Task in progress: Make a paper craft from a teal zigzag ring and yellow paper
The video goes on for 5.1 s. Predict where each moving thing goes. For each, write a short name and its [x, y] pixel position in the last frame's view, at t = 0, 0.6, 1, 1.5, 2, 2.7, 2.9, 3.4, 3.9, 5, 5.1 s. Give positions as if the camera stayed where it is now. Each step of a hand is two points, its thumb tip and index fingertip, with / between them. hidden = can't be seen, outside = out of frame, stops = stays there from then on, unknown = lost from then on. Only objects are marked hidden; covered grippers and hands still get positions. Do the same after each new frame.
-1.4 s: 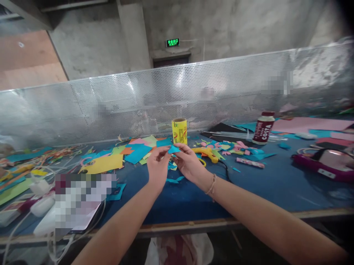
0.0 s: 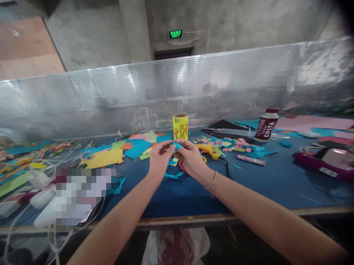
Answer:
small teal paper piece: [177, 146] [175, 147] [174, 147] [169, 146] [172, 147] [172, 148] [174, 147] [166, 145] [165, 145] [163, 143] [162, 143]
red and yellow scissors: [182, 165] [182, 165] [182, 165] [182, 165] [182, 165] [182, 165] [182, 165] [182, 165] [185, 163] [183, 153] [182, 152]
left hand: [175, 146]/[173, 142] [172, 144]/[172, 143] [171, 145]/[171, 144] [168, 143]/[169, 146] [171, 146]/[172, 148] [175, 150]/[172, 149] [175, 149]/[172, 151] [166, 143]/[165, 147] [165, 146]/[165, 143] [163, 142]/[158, 140] [162, 141]/[156, 140]
right hand: [174, 148]/[176, 141] [173, 148]/[175, 143] [172, 148]/[173, 145] [177, 143]/[175, 148] [172, 146]/[175, 152] [173, 147]/[175, 151] [173, 149]/[176, 153] [179, 141]/[180, 147] [183, 162]/[183, 156] [178, 152]/[179, 147] [174, 152]/[177, 146]

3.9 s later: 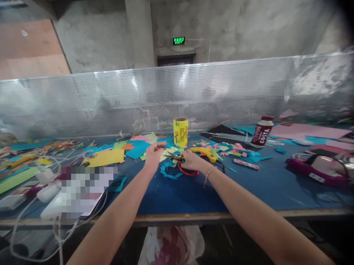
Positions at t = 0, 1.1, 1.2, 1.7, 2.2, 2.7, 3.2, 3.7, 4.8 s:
red and yellow scissors: [184, 164] [182, 155] [181, 154] [177, 158] [177, 159] [176, 158] [176, 158] hidden [177, 158]
left hand: [165, 148]/[166, 145] [163, 144]/[159, 142] [163, 143]/[157, 142] [161, 143]/[157, 142] [162, 144]/[158, 141] [160, 143]/[157, 143] [160, 142]/[158, 144] [161, 142]/[159, 143] [164, 144]/[163, 146]
right hand: [182, 164]/[182, 158] [177, 154]/[179, 150] [174, 153]/[176, 149] [169, 159]/[171, 159] [170, 158]/[173, 159] [168, 157]/[172, 160] [168, 154]/[174, 161] unknown

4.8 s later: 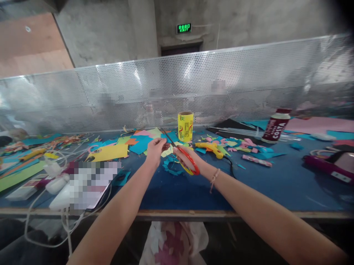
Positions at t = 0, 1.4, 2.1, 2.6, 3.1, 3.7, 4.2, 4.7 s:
small teal paper piece: [168, 142] [177, 145] stops
red and yellow scissors: [181, 154] [190, 160] stops
left hand: [168, 138]/[167, 141] [178, 148]/[174, 144] [178, 147]/[177, 147] [177, 146]/[175, 147] [176, 146]/[175, 147] [176, 145]/[175, 146] [178, 148]/[176, 149] [176, 145]/[173, 145]
right hand: [172, 148]/[177, 155] [179, 143]/[180, 144] [180, 146]/[177, 145] [181, 145]/[178, 147] [182, 149]/[175, 151] [178, 143]/[179, 145] [181, 142]/[179, 145] [179, 147]/[176, 147]

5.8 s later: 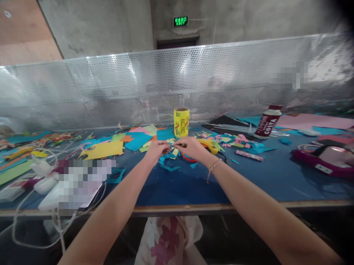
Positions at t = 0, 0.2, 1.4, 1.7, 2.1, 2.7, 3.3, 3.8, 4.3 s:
left hand: [172, 145]/[170, 145] [172, 146]/[171, 146] [172, 140]/[168, 139] [171, 139]/[169, 138] [174, 140]/[170, 140] [175, 142]/[172, 141] [175, 143]/[174, 143] [176, 144]/[175, 147] [171, 137]/[172, 144]
right hand: [175, 146]/[173, 148] [175, 147]/[173, 148] [175, 144]/[172, 141] [176, 142]/[173, 141] [176, 140]/[176, 142] [176, 138]/[177, 138] [174, 141]/[174, 141] stops

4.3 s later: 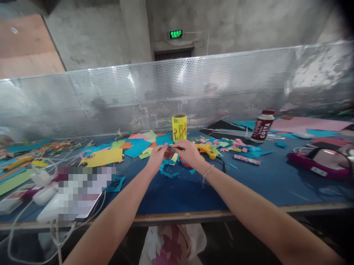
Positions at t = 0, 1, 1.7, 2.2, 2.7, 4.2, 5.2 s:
left hand: [170, 143]/[171, 150] [173, 153]/[168, 147] [172, 152]/[167, 148] [168, 147]/[163, 145] [172, 150]/[170, 147] [170, 146]/[167, 145] [169, 149]/[168, 149]

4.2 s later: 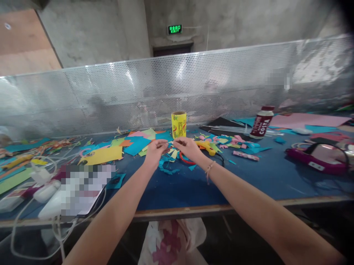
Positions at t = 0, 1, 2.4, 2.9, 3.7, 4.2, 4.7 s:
small teal paper piece: [170, 143] [168, 145] [177, 140] [172, 145] [177, 143] [181, 139] [177, 142]
teal zigzag paper ring: [168, 166] [168, 166] [168, 171] [170, 172] [172, 168] [163, 158] [165, 155]
left hand: [169, 143]/[167, 142] [168, 146]/[168, 147] [173, 165]/[168, 161] [173, 146]/[170, 147] [175, 171]/[173, 163] [167, 152]/[164, 147] [168, 147]/[166, 145]
right hand: [173, 143]/[172, 144] [172, 146]/[172, 145] [177, 141]/[181, 143] [172, 145]/[173, 148] [177, 146]/[177, 145] stops

